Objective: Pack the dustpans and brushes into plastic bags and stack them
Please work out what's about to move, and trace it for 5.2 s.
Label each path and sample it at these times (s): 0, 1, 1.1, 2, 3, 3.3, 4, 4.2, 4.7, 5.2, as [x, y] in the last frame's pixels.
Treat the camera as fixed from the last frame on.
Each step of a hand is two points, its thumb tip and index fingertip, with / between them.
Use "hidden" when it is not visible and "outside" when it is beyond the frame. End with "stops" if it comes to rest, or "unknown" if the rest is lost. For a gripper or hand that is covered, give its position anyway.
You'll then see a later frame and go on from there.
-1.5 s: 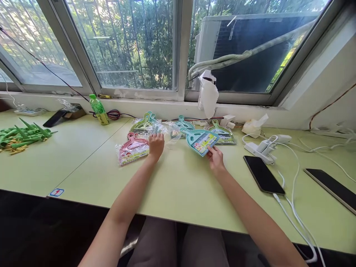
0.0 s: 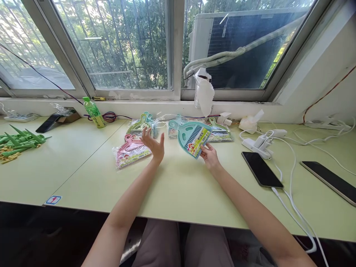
teal dustpan and brush set: [194, 138] [188, 145] [193, 140] [189, 140] [196, 143] [198, 142] [197, 143] [196, 140] [200, 136] [199, 140]
clear plastic bag: [157, 126] [155, 131] [152, 133] hidden hidden hidden hidden hidden hidden hidden
left hand: [163, 133]/[153, 129] [157, 134]/[156, 131] [151, 134]/[152, 131] [195, 150]/[189, 142] [197, 151]/[192, 146] [198, 152]/[193, 146] [195, 152]/[192, 147] [192, 150]/[190, 146] [196, 151]/[201, 148] [196, 152]/[196, 146]
right hand: [200, 145]/[201, 142] [197, 148]/[199, 144] [200, 145]/[203, 143] [198, 146]/[206, 142] [203, 144]/[204, 142] [207, 142]/[206, 139] [207, 144]/[221, 138] [205, 143]/[223, 139] [211, 141]/[232, 138] [210, 142]/[229, 143]

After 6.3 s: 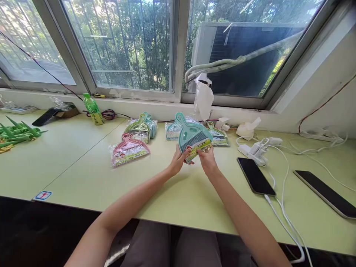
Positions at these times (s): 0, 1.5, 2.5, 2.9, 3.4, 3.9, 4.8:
left hand: [190, 150]/[185, 148] [193, 153]/[187, 148] [193, 155]/[188, 148] [192, 154]/[188, 147] [190, 153]/[187, 145] [189, 151]/[186, 145] [191, 152]/[188, 139]
right hand: [197, 149]/[207, 139] [202, 146]/[212, 136] [209, 143]/[209, 141] [206, 145]/[208, 143] [206, 144]/[205, 142] [198, 149]/[206, 140] [200, 148]/[208, 141]

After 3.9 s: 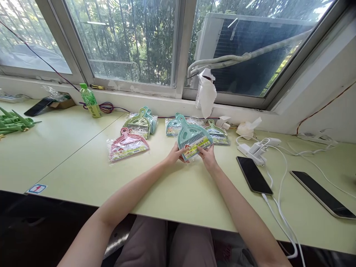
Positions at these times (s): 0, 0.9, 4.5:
left hand: [190, 149]/[187, 142] [192, 149]/[189, 135] unknown

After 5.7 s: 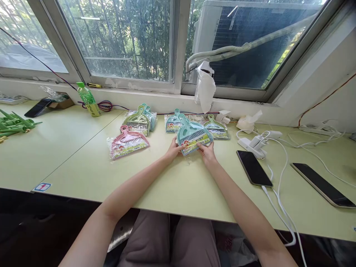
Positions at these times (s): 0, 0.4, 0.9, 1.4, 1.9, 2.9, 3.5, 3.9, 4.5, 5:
teal dustpan and brush set: [192, 136] [188, 135] [186, 134] [186, 137] [186, 138] [187, 138] [188, 141] [194, 135] [187, 134] [187, 135]
clear plastic bag: [191, 146] [189, 145] [187, 144] [187, 146] [187, 145] [188, 143] [189, 144] [193, 139] [187, 138] [187, 139]
left hand: [187, 147]/[181, 137] [181, 144]/[179, 135] [178, 143]/[176, 136] [178, 143]/[176, 137] [179, 145]/[179, 140] [181, 149]/[182, 139] [182, 152]/[181, 134] [190, 148]/[182, 130] unknown
right hand: [197, 143]/[206, 137] [208, 139]/[209, 136] [206, 141]/[205, 142] [205, 142]/[204, 144] [208, 138]/[207, 144] [204, 140]/[201, 137] [201, 142]/[208, 134] [205, 139]/[217, 136] [199, 140]/[209, 131] [198, 141]/[207, 131]

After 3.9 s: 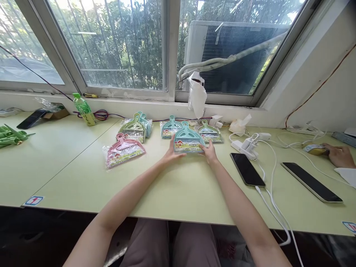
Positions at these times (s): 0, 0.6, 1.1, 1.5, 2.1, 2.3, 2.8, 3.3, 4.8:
teal dustpan and brush set: [188, 140] [182, 139] [181, 141] [171, 134] [125, 154] [137, 165] [161, 160] [165, 156] [125, 148]
clear plastic bag: [188, 144] [182, 143] [181, 144] [171, 138] [126, 158] [137, 170] [161, 165] [165, 160] [125, 152]
right hand: [199, 144]/[211, 140] [193, 145]/[203, 135] [192, 146]/[200, 135] [198, 142]/[198, 135] [183, 155]/[180, 153] [182, 155]/[178, 153] [173, 168]/[180, 144] [175, 163]/[184, 144] [139, 152]/[143, 140]

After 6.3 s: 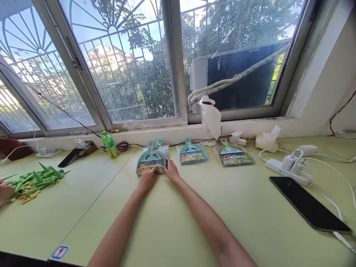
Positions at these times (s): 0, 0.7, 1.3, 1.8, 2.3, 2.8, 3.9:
bagged teal dustpan set: [191, 153] [191, 154] [193, 161] [199, 163] [199, 163] [198, 163] [198, 167]
left hand: [154, 173]/[157, 174] [153, 173]/[155, 173] [153, 172]/[155, 173] [157, 173]/[159, 173] [159, 169]/[161, 166] [185, 170]/[185, 164] [190, 167]/[188, 164]
right hand: [161, 166]/[164, 159] [204, 163]/[202, 158] [208, 177]/[204, 172] [219, 170]/[217, 169] [218, 170]/[216, 167] [218, 171]/[214, 166] [213, 173]/[207, 169]

